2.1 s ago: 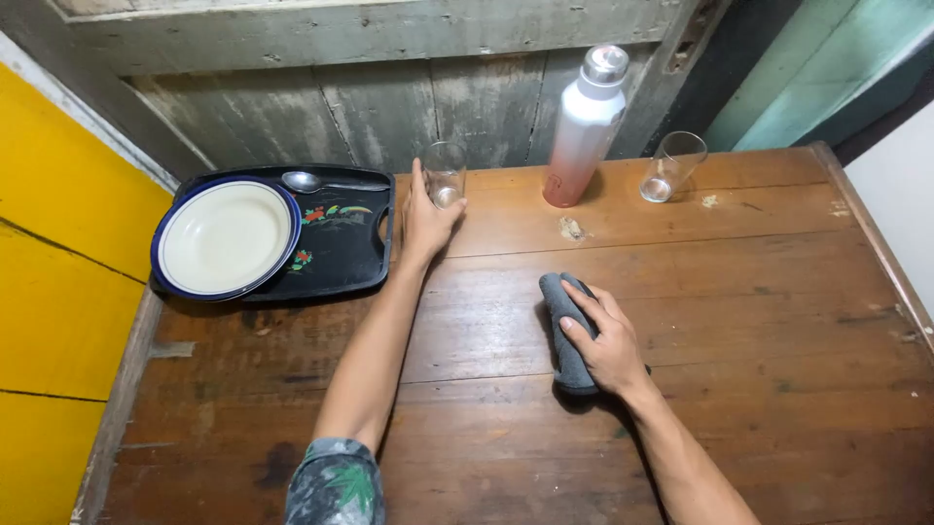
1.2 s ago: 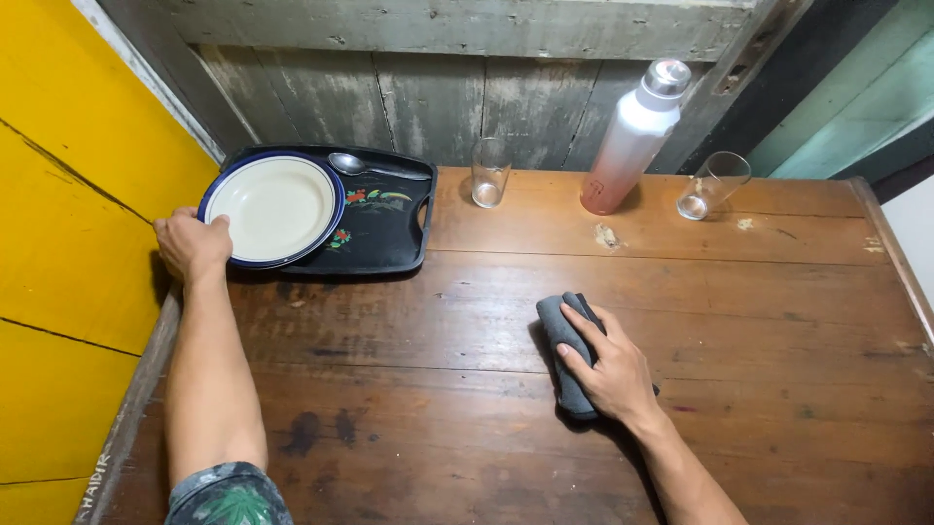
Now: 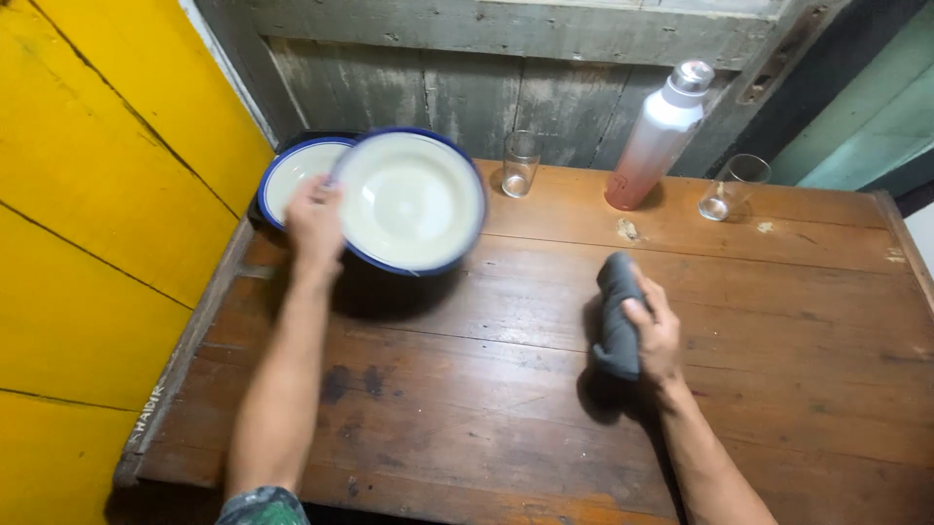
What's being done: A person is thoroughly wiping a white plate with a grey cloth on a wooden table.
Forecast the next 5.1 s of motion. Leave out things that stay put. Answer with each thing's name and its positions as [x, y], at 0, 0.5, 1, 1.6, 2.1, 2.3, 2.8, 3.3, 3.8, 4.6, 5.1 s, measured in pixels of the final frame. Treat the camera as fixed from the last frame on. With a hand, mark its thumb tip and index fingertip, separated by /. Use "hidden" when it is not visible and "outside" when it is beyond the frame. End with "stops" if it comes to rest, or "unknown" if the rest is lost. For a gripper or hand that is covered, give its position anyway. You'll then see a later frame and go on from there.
white plate with blue rim: [407, 201] [595, 301] [585, 304] [588, 330] [590, 330] [599, 324] [577, 303] [592, 287] [611, 331] [569, 344] [597, 302]
grey cloth: [617, 316] [687, 303] [674, 315] [669, 328] [675, 328] [693, 322] [668, 333] [687, 335] [663, 282] [597, 285] [669, 328]
left hand: [337, 190]/[329, 178] [532, 272]/[530, 260] [525, 275]/[523, 257] [536, 288]/[536, 270] [542, 292]/[540, 271] [547, 294]/[542, 270] [513, 271]/[509, 258] [519, 334]/[507, 251] [605, 383]/[555, 358] [542, 280]/[548, 320] [516, 287]/[522, 325]
right hand: [627, 298]/[632, 269] [685, 290]/[671, 264] [674, 290]/[672, 269] [655, 303]/[663, 278] [661, 300]/[665, 275] [688, 293]/[678, 266] [661, 320]/[623, 298] [668, 308]/[629, 294] [691, 296]/[658, 278] [571, 325]/[571, 282] [683, 327]/[706, 278]

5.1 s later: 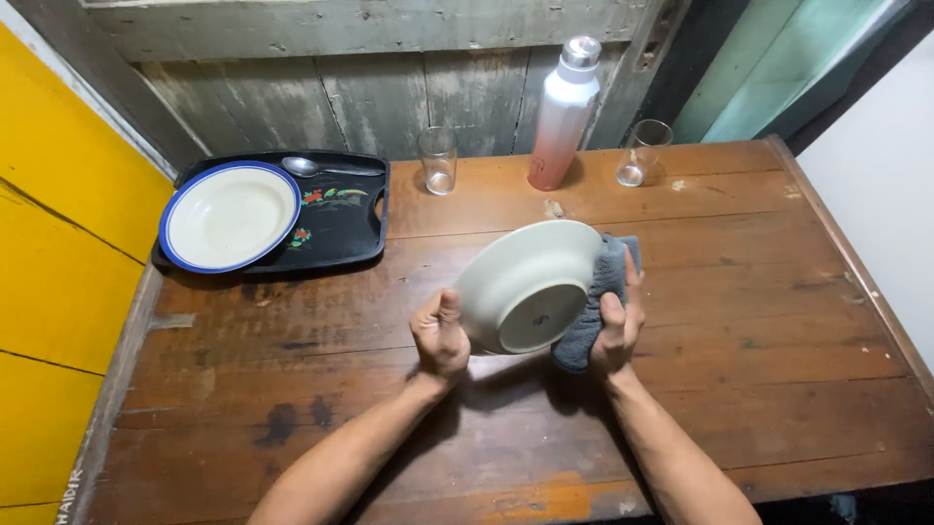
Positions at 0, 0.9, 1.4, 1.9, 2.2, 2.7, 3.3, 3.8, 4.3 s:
white plate with blue rim: [528, 289] [521, 302] [518, 295] [515, 300] [511, 293] stops
grey cloth: [600, 300] [593, 285] [576, 277] [543, 266] [576, 295] [564, 273] [546, 269] [561, 280] [523, 265]
left hand: [448, 290]/[462, 326] [500, 244]/[501, 247] [501, 234]/[481, 262] [500, 239]/[481, 270] [467, 238]/[458, 268] [483, 241]/[468, 271] [476, 255]/[464, 284] [425, 278]/[439, 303] [485, 234]/[478, 243]
right hand: [610, 297]/[625, 245] [577, 313]/[595, 257] [589, 305]/[565, 257] [538, 243]/[547, 193] [586, 264]/[576, 233] [559, 241]/[554, 212] [542, 240]/[536, 210] [566, 239]/[558, 224] [513, 246]/[523, 216]

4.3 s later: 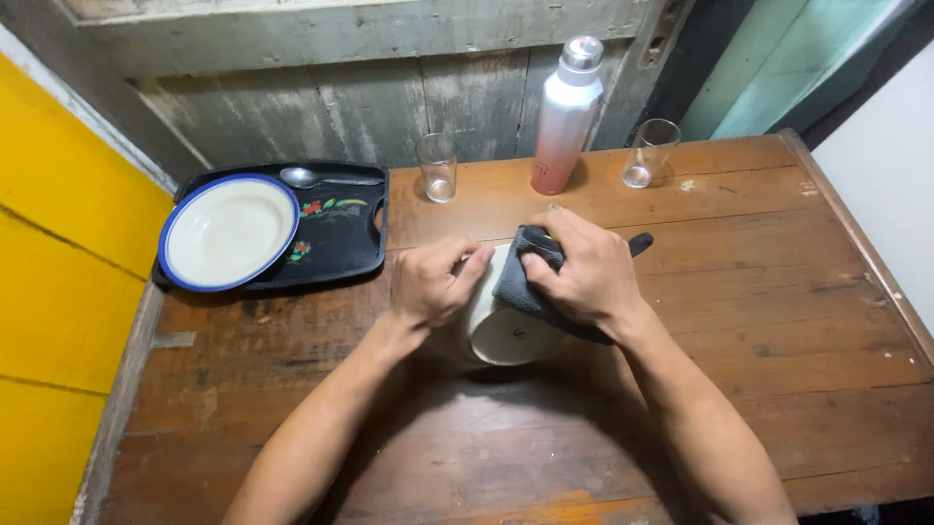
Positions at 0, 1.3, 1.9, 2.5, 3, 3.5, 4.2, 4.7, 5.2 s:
grey cloth: [528, 280] [509, 275] [521, 271] [531, 277] [565, 303] [554, 279] [548, 281] [544, 279] [569, 297]
left hand: [488, 249]/[481, 258] [466, 259]/[456, 283] [478, 255]/[469, 274] [477, 261]/[469, 278] [456, 258]/[451, 278] [462, 256]/[462, 274] [469, 266]/[465, 285] [478, 269]/[470, 287] [469, 262]/[464, 281]
right hand: [518, 261]/[528, 228] [497, 257]/[504, 221] [513, 248]/[518, 218] [524, 250]/[529, 215] [576, 260]/[558, 246] [559, 241]/[547, 225] [552, 250]/[548, 223] [539, 246]/[540, 217] [583, 263]/[565, 242]

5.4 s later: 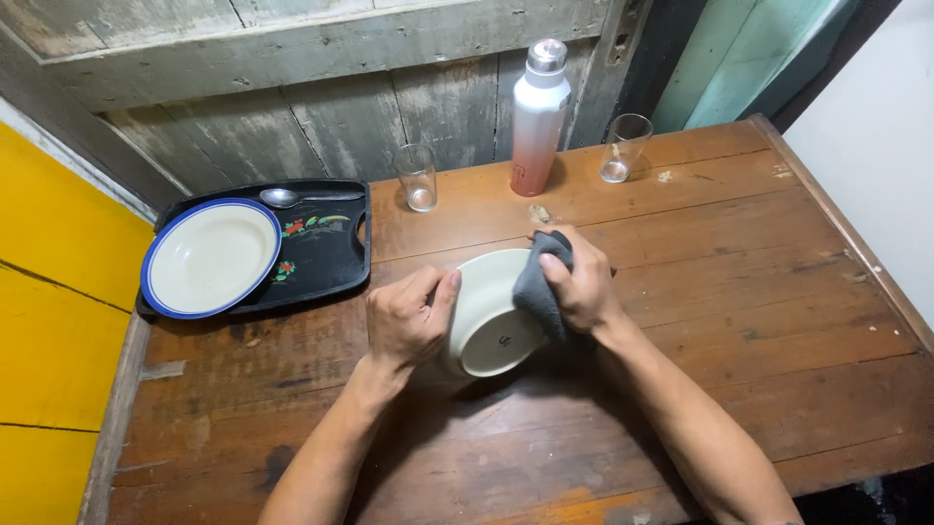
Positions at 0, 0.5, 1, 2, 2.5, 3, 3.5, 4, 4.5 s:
grey cloth: [540, 284] [554, 294] [523, 275] [554, 305] [543, 288] [517, 281] [550, 292] [556, 306] [526, 277]
left hand: [454, 274]/[447, 290] [453, 273]/[451, 287] [475, 270]/[468, 287] [452, 275]/[447, 290] [453, 274]/[448, 290] [456, 276]/[448, 293] [458, 277]/[447, 293] [457, 275]/[448, 290] [447, 275]/[441, 290]
right hand: [542, 254]/[535, 232] [566, 252]/[545, 241] [516, 250]/[516, 220] [567, 257]/[543, 250] [553, 247]/[539, 234] [509, 255]/[509, 226] [553, 255]/[541, 240] [571, 261]/[549, 252] [523, 242]/[520, 220]

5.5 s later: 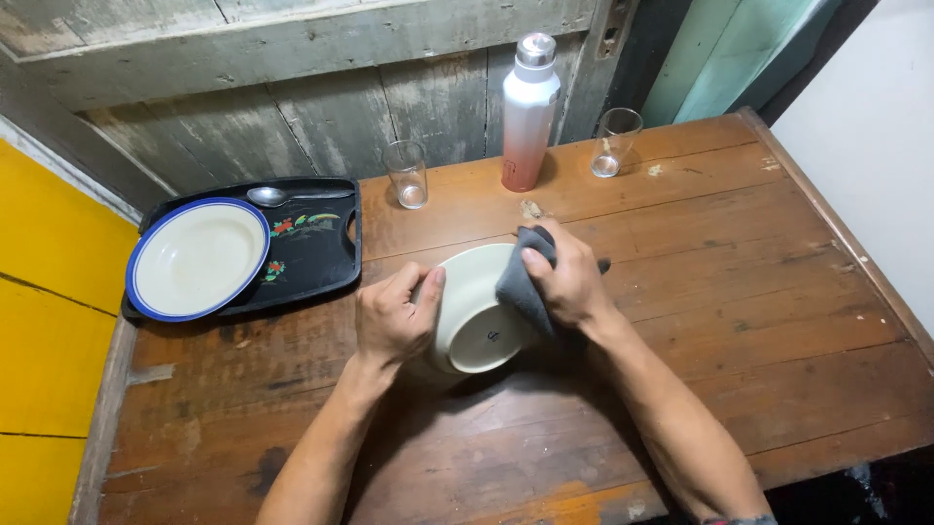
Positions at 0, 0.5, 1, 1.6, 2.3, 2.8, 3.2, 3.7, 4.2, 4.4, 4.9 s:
white plate with blue rim: [483, 311] [485, 312] [499, 305] [500, 312] [510, 311] [512, 307] [514, 316] [517, 310] [509, 309] [501, 312] [472, 321]
grey cloth: [527, 281] [530, 279] [563, 298] [525, 280] [566, 291] [576, 302] [537, 274] [561, 279] [570, 303] [564, 309] [541, 323]
left hand: [439, 272]/[433, 288] [450, 271]/[447, 288] [438, 271]/[443, 292] [468, 282]/[459, 266] [478, 289]/[468, 262] [479, 286]/[468, 259] [490, 289]/[481, 262] [497, 287]/[485, 258] [473, 290]/[463, 265] [461, 293]/[450, 271] [414, 322]/[408, 301]
right hand: [523, 248]/[521, 228] [534, 244]/[526, 224] [576, 247]/[551, 247] [515, 256]/[529, 226] [573, 271]/[569, 237] [591, 272]/[579, 244] [528, 248]/[529, 211] [561, 243]/[554, 219] [587, 258]/[567, 242] [579, 265]/[557, 249] [558, 282]/[539, 261]

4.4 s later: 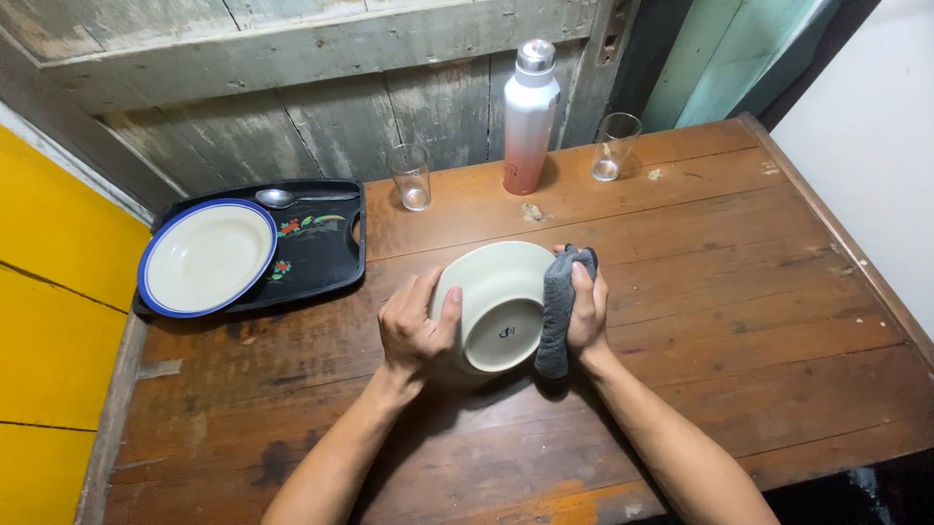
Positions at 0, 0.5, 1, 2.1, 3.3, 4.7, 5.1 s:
white plate with blue rim: [498, 309] [470, 319] [501, 326] [498, 321] [492, 315] [481, 311] [476, 311]
grey cloth: [560, 309] [538, 322] [568, 304] [556, 312] [551, 318] [538, 302] [533, 305]
left hand: [458, 290]/[449, 269] [412, 319]/[408, 298] [442, 356]/[433, 332] [457, 275]/[459, 288] [445, 270]/[454, 258] [435, 270]/[443, 261] [421, 270]/[431, 259]
right hand: [575, 266]/[555, 250] [554, 282]/[537, 262] [575, 288]/[567, 255] [569, 276]/[555, 256] [566, 276]/[547, 261] [540, 261]/[531, 245] [544, 266]/[535, 246]

